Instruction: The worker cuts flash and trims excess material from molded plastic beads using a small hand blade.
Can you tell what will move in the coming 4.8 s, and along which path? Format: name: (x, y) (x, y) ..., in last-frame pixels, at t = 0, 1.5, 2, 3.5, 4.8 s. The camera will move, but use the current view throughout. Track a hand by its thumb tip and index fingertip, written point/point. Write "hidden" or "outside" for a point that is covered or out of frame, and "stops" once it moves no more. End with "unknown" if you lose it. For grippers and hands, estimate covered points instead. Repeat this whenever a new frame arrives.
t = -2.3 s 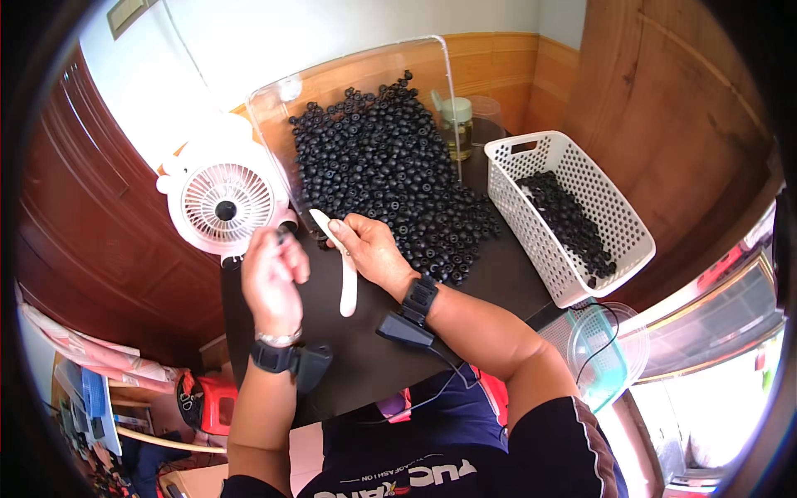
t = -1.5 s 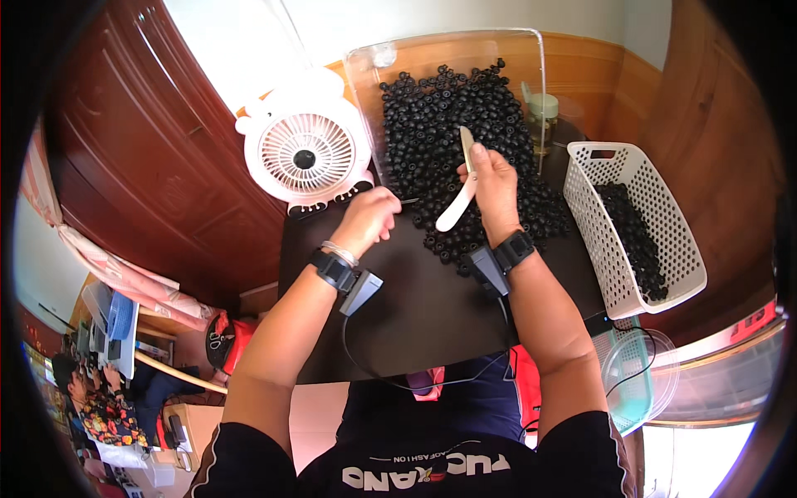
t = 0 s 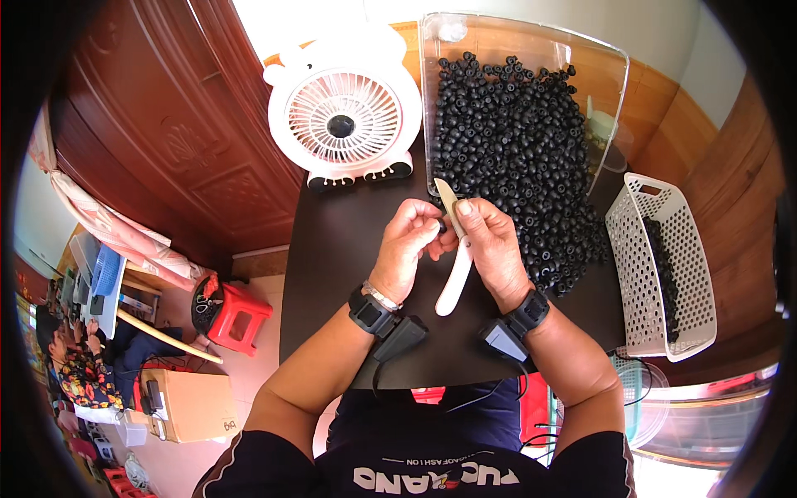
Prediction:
small knife with white handle: (463, 247) (449, 255) (455, 249) (496, 216) (485, 226)
right hand: (464, 203)/(454, 227) (446, 223)/(443, 239) (454, 218)/(446, 229) (501, 178)/(489, 188) (486, 186)/(482, 212)

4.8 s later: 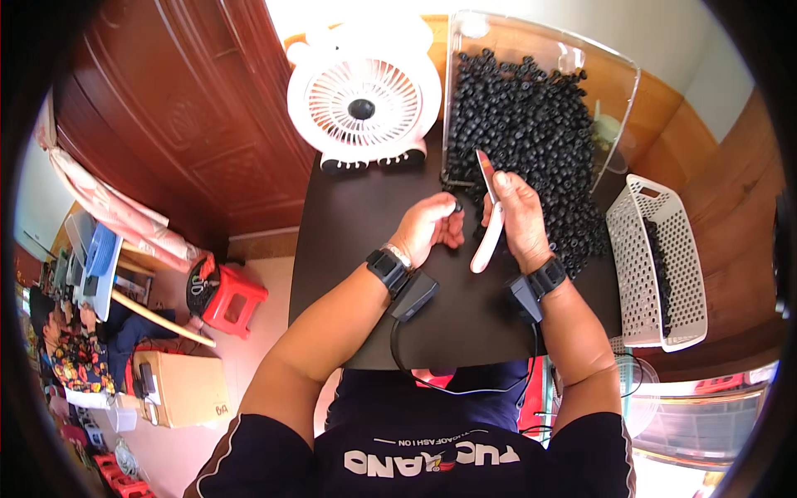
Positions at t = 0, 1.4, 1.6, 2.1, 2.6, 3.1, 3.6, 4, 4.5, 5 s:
small knife with white handle: (496, 212) (488, 225) (488, 226) (487, 223) (495, 227) (494, 227) (490, 228) stops
black plastic bead: (457, 207) (469, 206) (469, 209) (469, 207) (475, 211) (472, 211) stops
left hand: (452, 202)/(458, 212) (464, 195)/(481, 199) (462, 198)/(479, 204) (464, 196)/(481, 205) (472, 208)/(482, 212) (467, 205)/(483, 206) (462, 204)/(478, 199) stops
right hand: (499, 174)/(493, 199) (489, 187)/(479, 209) (489, 188)/(479, 211) (488, 186)/(478, 208) (496, 191)/(485, 209) (493, 190)/(481, 209) (489, 191)/(481, 214) stops

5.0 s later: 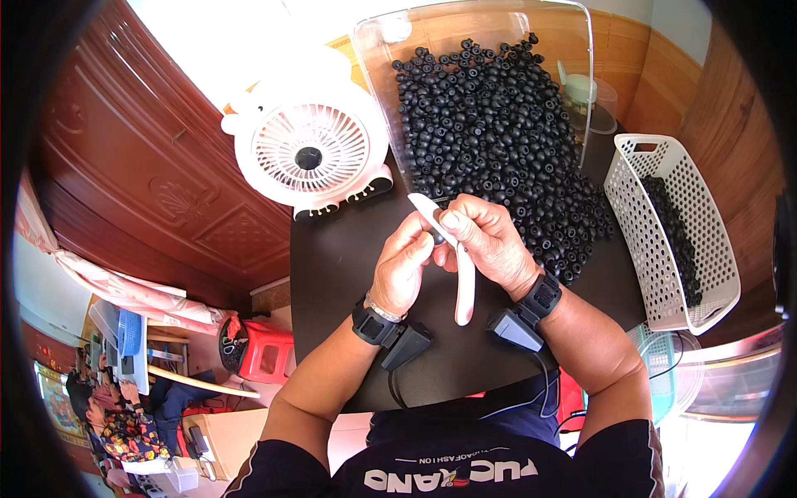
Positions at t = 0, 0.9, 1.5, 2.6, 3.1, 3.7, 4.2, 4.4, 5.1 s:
small knife with white handle: (460, 251) (461, 250) (458, 254) (459, 252) (459, 253) (438, 278) (445, 244) (450, 240) (498, 182)
black plastic bead: (437, 237) (438, 236) (439, 238) (438, 236) (441, 238) (400, 220) (369, 206) hidden hidden
left hand: (423, 232)/(447, 220) (423, 228)/(449, 222) (426, 229)/(448, 222) (425, 227)/(450, 222) (429, 227)/(448, 224) (385, 222)/(403, 215) (360, 202)/(377, 214) (494, 139)/(505, 138) (420, 209)/(423, 219)
right hand: (447, 214)/(453, 240) (447, 212)/(453, 238) (442, 219)/(449, 242) (446, 212)/(452, 238) (444, 214)/(453, 240) (417, 245)/(409, 229) (432, 210)/(439, 221) (442, 198)/(442, 202) (506, 141)/(495, 163)

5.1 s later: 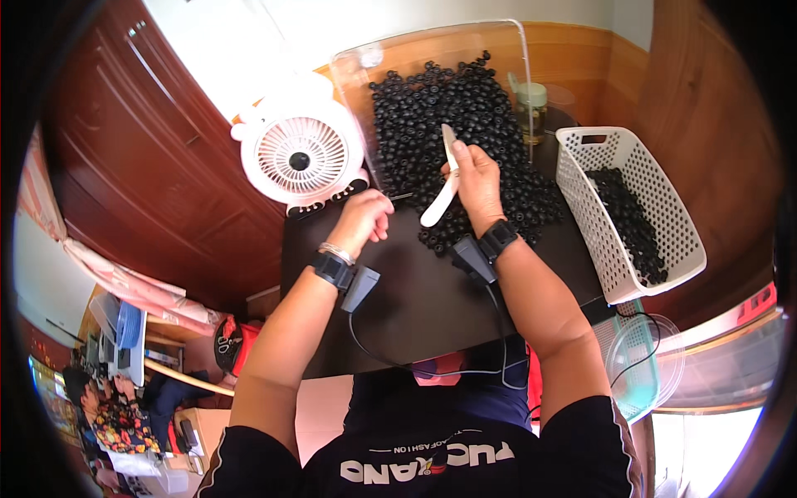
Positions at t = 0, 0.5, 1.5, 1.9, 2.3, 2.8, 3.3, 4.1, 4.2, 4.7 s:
small knife with white handle: (452, 178) (448, 182) (439, 195) (435, 201) (415, 228) (415, 224) (415, 220) (414, 232) stops
left hand: (387, 202)/(390, 211) (426, 231)/(419, 222) (418, 242)/(417, 235) (403, 220)/(407, 224) (387, 210)/(400, 219) (396, 214)/(406, 222) (388, 212)/(401, 218) (386, 217)/(408, 215) stops
right hand: (457, 143)/(449, 163) (449, 149)/(447, 172) (434, 160)/(438, 185) (429, 165)/(429, 189) (404, 193)/(404, 216) (410, 188)/(409, 211) (410, 184)/(403, 204) (401, 197)/(391, 218) stops

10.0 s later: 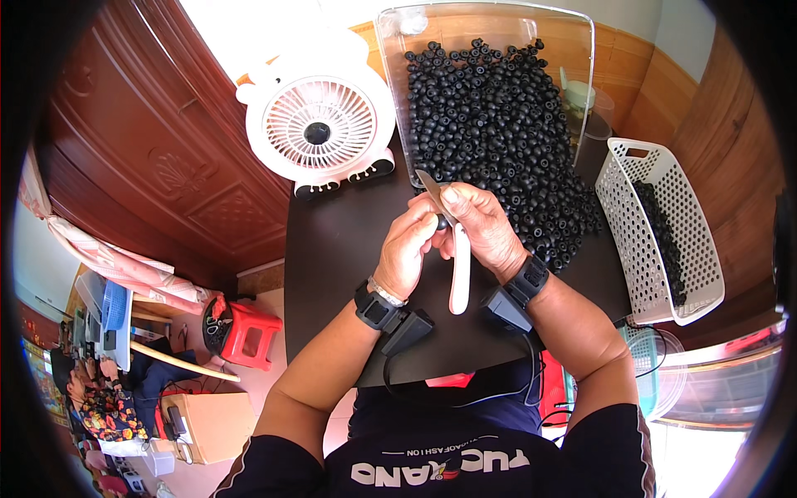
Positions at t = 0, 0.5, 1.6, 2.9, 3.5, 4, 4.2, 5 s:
small knife with white handle: (458, 233) (457, 231) (438, 240) (530, 155) (523, 161) (454, 236) (448, 237) (439, 246)
left hand: (427, 211)/(451, 211) (428, 208)/(450, 209) (403, 202)/(427, 198) (448, 213)/(445, 213) (469, 206)/(461, 203) (402, 219)/(417, 208) (402, 218)/(417, 208) (406, 216)/(422, 231)
right hand: (450, 188)/(430, 212) (450, 184)/(425, 205) (428, 209)/(419, 204) (552, 127)/(531, 140) (541, 129)/(523, 142) (444, 195)/(431, 213) (438, 200)/(426, 212) (428, 211)/(425, 222)

